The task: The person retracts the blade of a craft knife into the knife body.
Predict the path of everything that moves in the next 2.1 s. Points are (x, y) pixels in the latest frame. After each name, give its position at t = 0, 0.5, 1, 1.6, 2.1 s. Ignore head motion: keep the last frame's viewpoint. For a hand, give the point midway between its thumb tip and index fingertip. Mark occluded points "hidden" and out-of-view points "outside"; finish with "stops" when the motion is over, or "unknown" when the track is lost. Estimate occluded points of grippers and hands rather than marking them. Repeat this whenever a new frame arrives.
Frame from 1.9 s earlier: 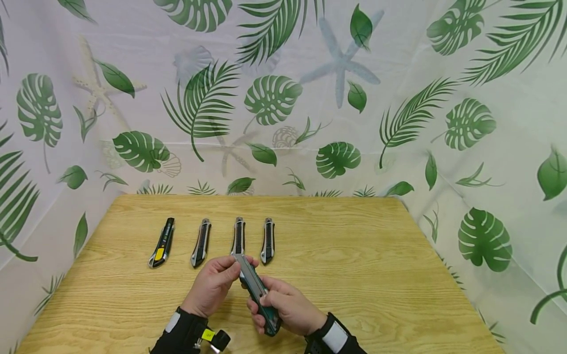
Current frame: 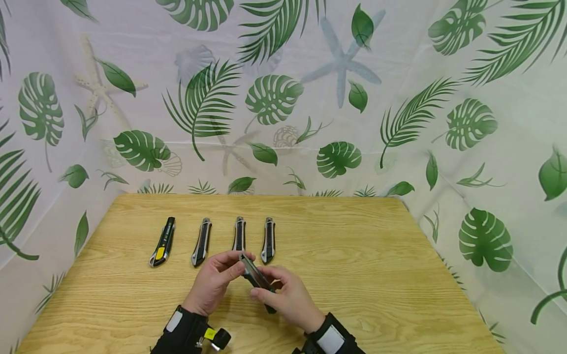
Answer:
black and green craft knife: (258, 282) (295, 251) (323, 240) (316, 238) hidden
right hand: (264, 269) (298, 242) (326, 238) (321, 237) unknown

